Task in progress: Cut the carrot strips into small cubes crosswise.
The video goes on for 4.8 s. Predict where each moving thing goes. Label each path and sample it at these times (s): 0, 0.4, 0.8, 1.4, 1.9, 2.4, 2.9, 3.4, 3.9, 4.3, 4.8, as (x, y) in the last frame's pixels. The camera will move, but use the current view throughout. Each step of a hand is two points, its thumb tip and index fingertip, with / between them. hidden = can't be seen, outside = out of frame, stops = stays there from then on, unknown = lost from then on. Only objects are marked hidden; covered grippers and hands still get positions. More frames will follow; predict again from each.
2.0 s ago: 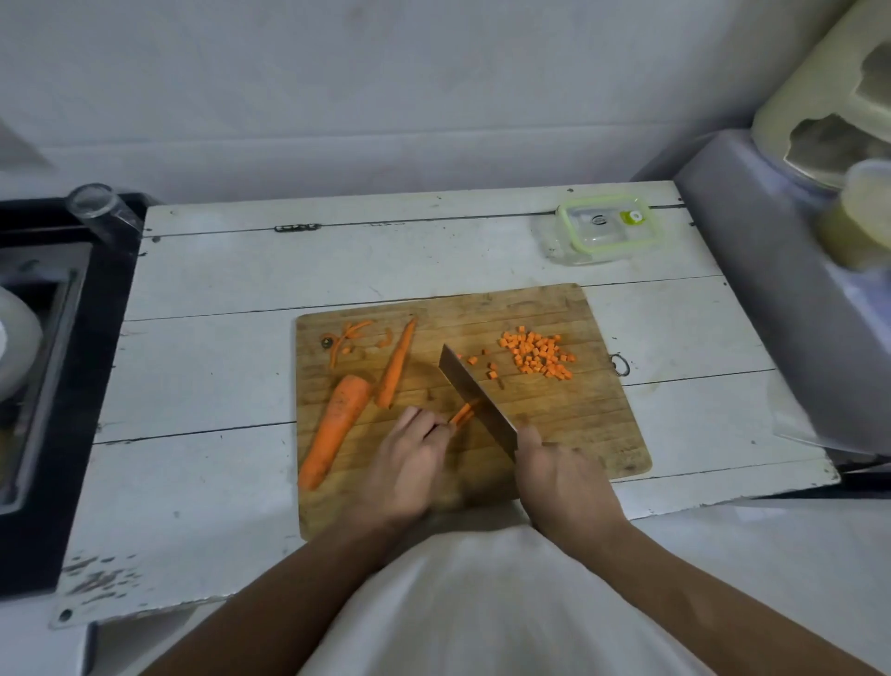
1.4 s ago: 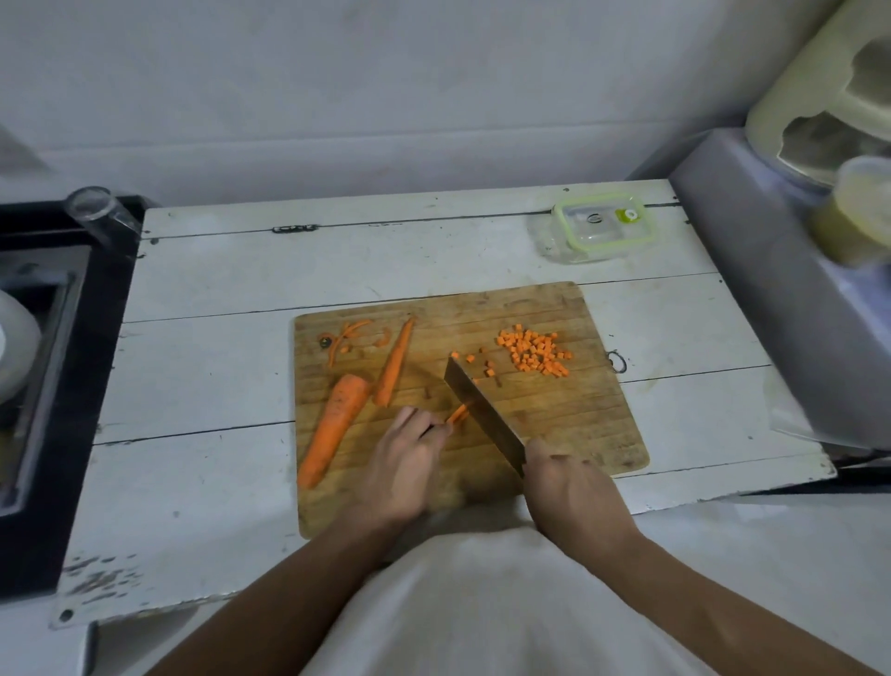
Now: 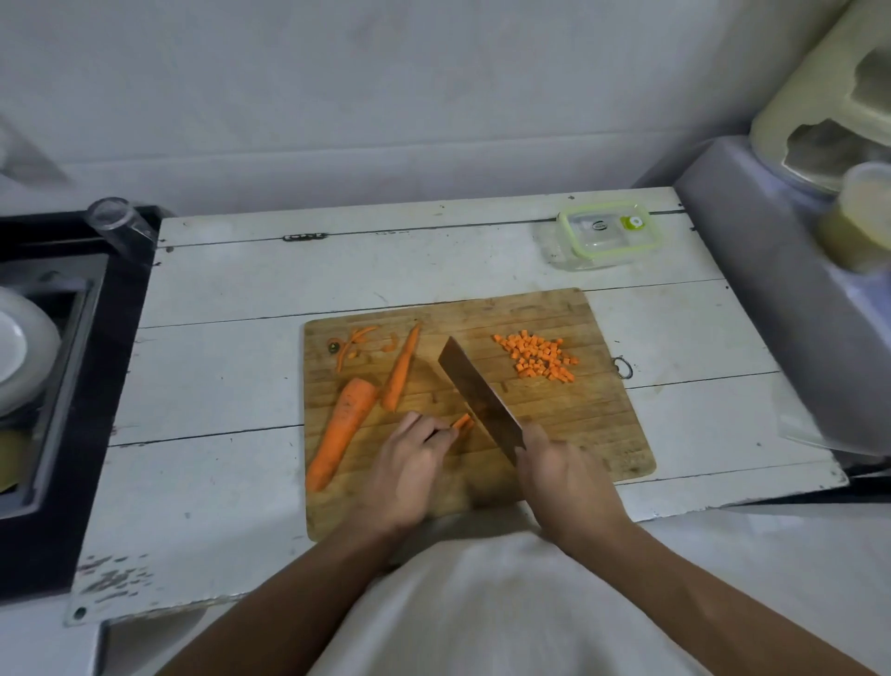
cleaver with wooden handle: (486, 403) (478, 412) (493, 430) (495, 426) (475, 429) (485, 450) (491, 447) (468, 440) (476, 463) (537, 383) (579, 392)
bunch of thin carrot strips: (459, 422) (458, 423) (454, 426) (451, 429) (449, 431) (447, 436) (447, 435) hidden hidden hidden hidden
left hand: (437, 455)/(456, 430) (438, 452)/(455, 435) (445, 450)/(454, 431) (436, 436)/(438, 444) (441, 427)/(434, 444) (439, 434)/(436, 450) (436, 440)/(434, 451) (435, 435)/(431, 444) (392, 440)/(405, 443) (413, 441)/(426, 446) (483, 375)/(504, 375)
right hand: (522, 446)/(523, 445) (524, 460)/(516, 451) (538, 481)/(540, 479) (534, 465)/(541, 466) (526, 477)/(523, 470) (530, 491)/(535, 489) (532, 487)/(544, 491) (522, 486)/(520, 481) (518, 492)/(526, 490) (567, 414)/(572, 415) (674, 414)/(636, 399)

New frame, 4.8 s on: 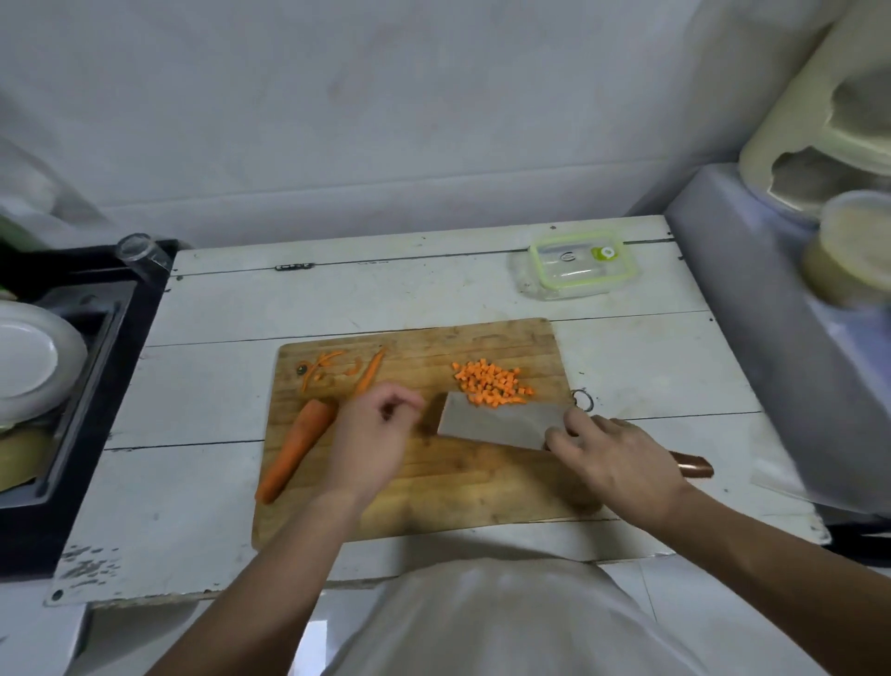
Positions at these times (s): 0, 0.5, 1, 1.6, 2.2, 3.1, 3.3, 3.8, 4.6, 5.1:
cleaver with wooden handle: (518, 424) (555, 430) (539, 433) (492, 369) (464, 399) (400, 442) (385, 429) (492, 405) (427, 449) (436, 461)
slender tapered carrot piece: (368, 376) (368, 376) (383, 384) (401, 395) (382, 431) (383, 434) (394, 410) (399, 406) (408, 453) (417, 462)
short thick carrot chunk: hidden hidden hidden hidden hidden hidden (368, 457) (356, 461) (336, 466) (336, 466)
left hand: (408, 403)/(426, 404) (487, 405)/(510, 402) (416, 364)/(429, 355) (392, 405)/(390, 403) (379, 429)/(380, 421) (373, 467)/(369, 457) (360, 468)/(359, 462) (392, 413)/(393, 406) (411, 455)/(424, 468) (408, 451)/(424, 459)
right hand: (612, 452)/(573, 434) (608, 432)/(589, 431) (601, 449)/(590, 439) (514, 416)/(511, 400) (486, 444)/(482, 442) (475, 488)/(446, 462) (456, 480)/(423, 438) (513, 438)/(512, 433) (476, 497)/(464, 481) (502, 518)/(476, 493)

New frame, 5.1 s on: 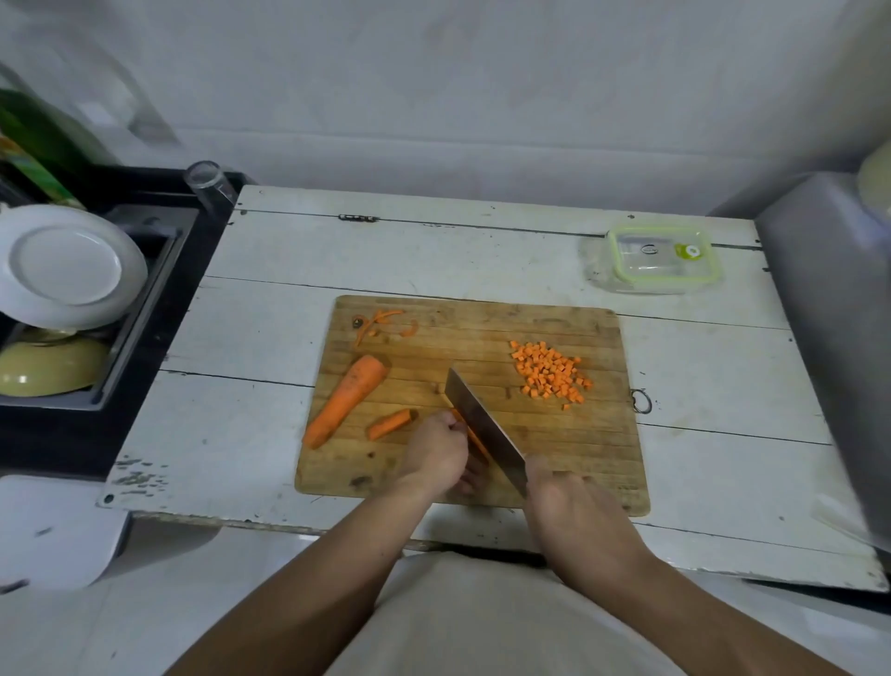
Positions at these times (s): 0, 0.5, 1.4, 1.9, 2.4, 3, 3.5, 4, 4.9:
cleaver with wooden handle: (491, 436) (491, 437) (515, 413) (547, 407) (587, 402) (519, 385) (501, 387) (508, 390) (495, 397)
slender tapered carrot piece: (472, 435) (470, 427) (495, 449) stops
left hand: (458, 422)/(473, 432) (454, 428)/(474, 436) (442, 437)/(452, 456) (477, 383)/(483, 383) (472, 393)/(463, 398) (473, 405)/(472, 405) (488, 443)/(483, 400) stops
right hand: (554, 505)/(530, 475) (562, 502)/(532, 467) (538, 444)/(534, 439) (572, 436)/(572, 434) (603, 433)/(593, 424) (546, 422)/(548, 419) (529, 433)/(528, 434) (546, 428)/(542, 422) (542, 451)/(529, 436)

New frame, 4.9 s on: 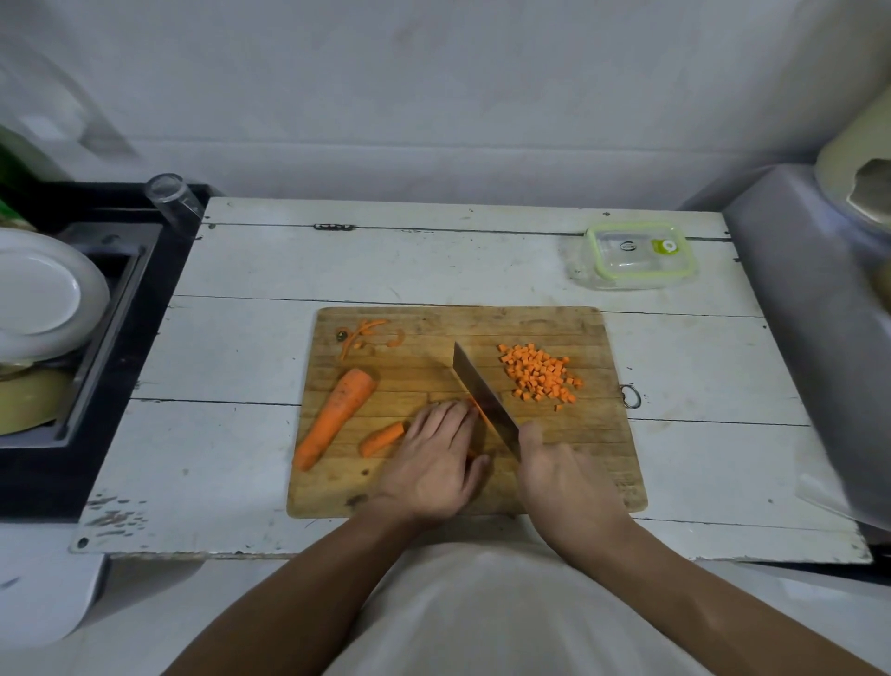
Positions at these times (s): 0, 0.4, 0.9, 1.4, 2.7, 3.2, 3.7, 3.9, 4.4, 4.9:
cleaver with wooden handle: (490, 404) (497, 414) (471, 382) (537, 402) (599, 397) (581, 396) (592, 405) (591, 409) (592, 431) (574, 434)
thin carrot slice strips: (477, 411) (478, 411) (478, 409) (477, 406) (491, 395) (475, 400) (471, 403) (472, 406) (475, 416) (478, 425)
left hand: (486, 450)/(473, 405) (485, 448)/(474, 405) (485, 450)/(478, 404) (442, 391)/(449, 377) (493, 382)/(486, 364) (420, 427)/(439, 408) (459, 394)/(461, 392) (477, 381)/(464, 384) (476, 434)/(479, 433) (477, 426)/(477, 421)
right hand: (541, 455)/(527, 442) (544, 468)/(529, 451) (504, 433)/(498, 407) (560, 433)/(555, 431) (616, 424)/(605, 420) (597, 422)/(586, 418) (607, 433)/(597, 425) (607, 437)/(594, 427) (610, 457)/(598, 447) (597, 466)/(609, 473)

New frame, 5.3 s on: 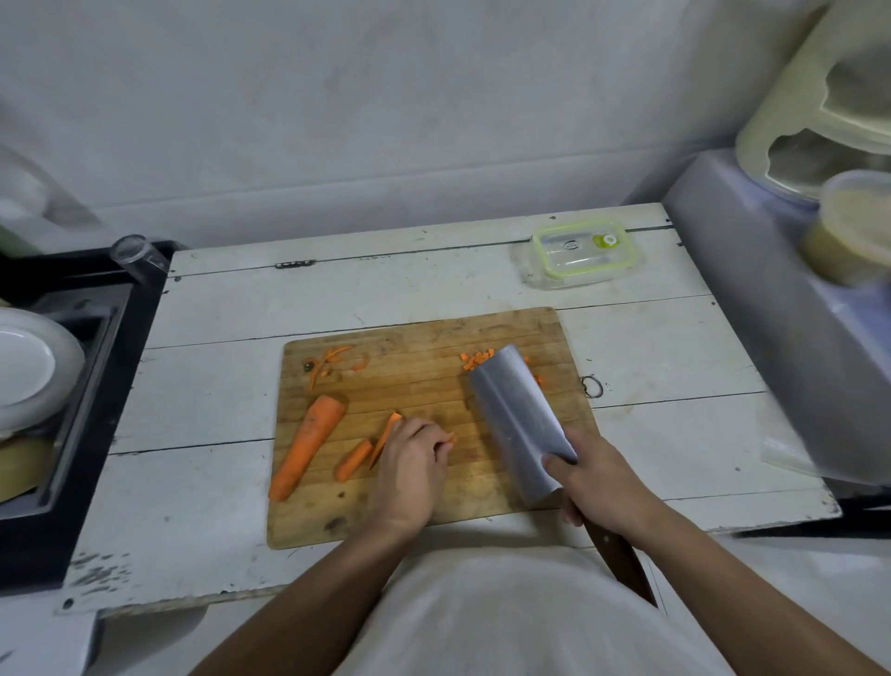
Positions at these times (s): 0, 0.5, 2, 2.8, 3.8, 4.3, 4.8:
cleaver with wooden handle: (526, 429) (504, 423) (479, 423) (452, 424) (471, 430) (456, 437) (458, 450)
left hand: (446, 449)/(446, 447) (446, 449)/(445, 438) (446, 445)/(446, 440) (437, 456)/(440, 455) (442, 469)/(439, 449) (438, 477)/(436, 455) (438, 475)/(437, 452)
right hand: (553, 456)/(560, 462) (532, 450)/(536, 454) (521, 470)/(517, 465) (507, 475)/(490, 461) (514, 476)/(512, 475) (508, 476)/(501, 471) (523, 501)/(503, 488)

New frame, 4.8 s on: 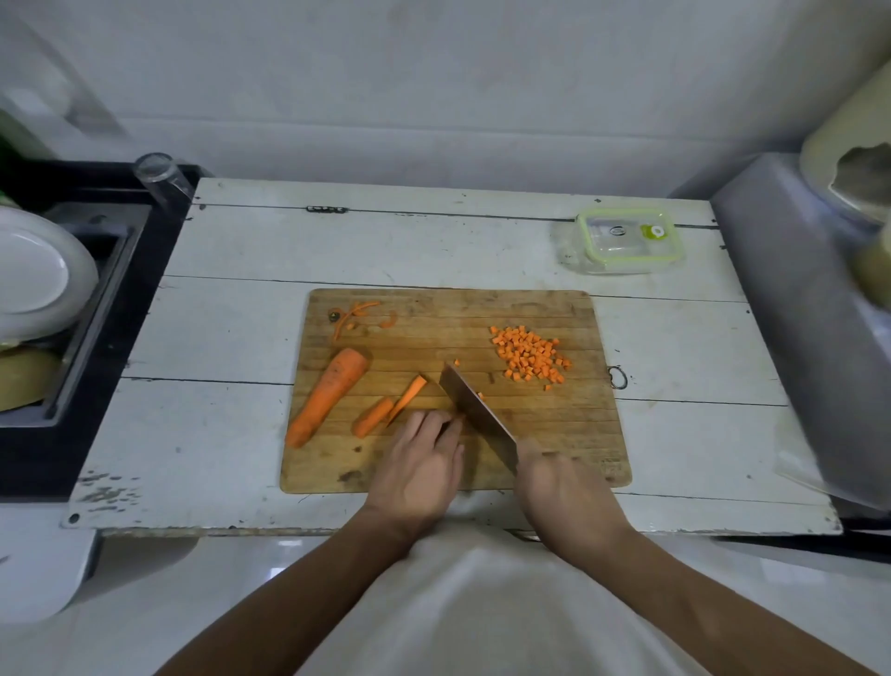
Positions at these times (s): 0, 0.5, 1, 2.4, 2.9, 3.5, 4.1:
cleaver with wooden handle: (483, 421) (489, 437) (485, 372) (535, 376) (604, 366) (544, 380) (555, 401)
slender tapered carrot piece: (406, 396) (410, 393) (417, 390) hidden (467, 409) stops
left hand: (458, 443)/(458, 420) (414, 439)/(417, 429) (408, 423)/(417, 401) (465, 313)/(511, 328) (532, 288)/(545, 320) (422, 321)/(443, 309) (476, 336)/(516, 317)
right hand: (543, 479)/(525, 464) (538, 484)/(532, 471) (528, 420)/(516, 411) (561, 398)/(555, 401) (624, 395)/(614, 392) (631, 437)/(601, 412) (629, 442)/(594, 408)

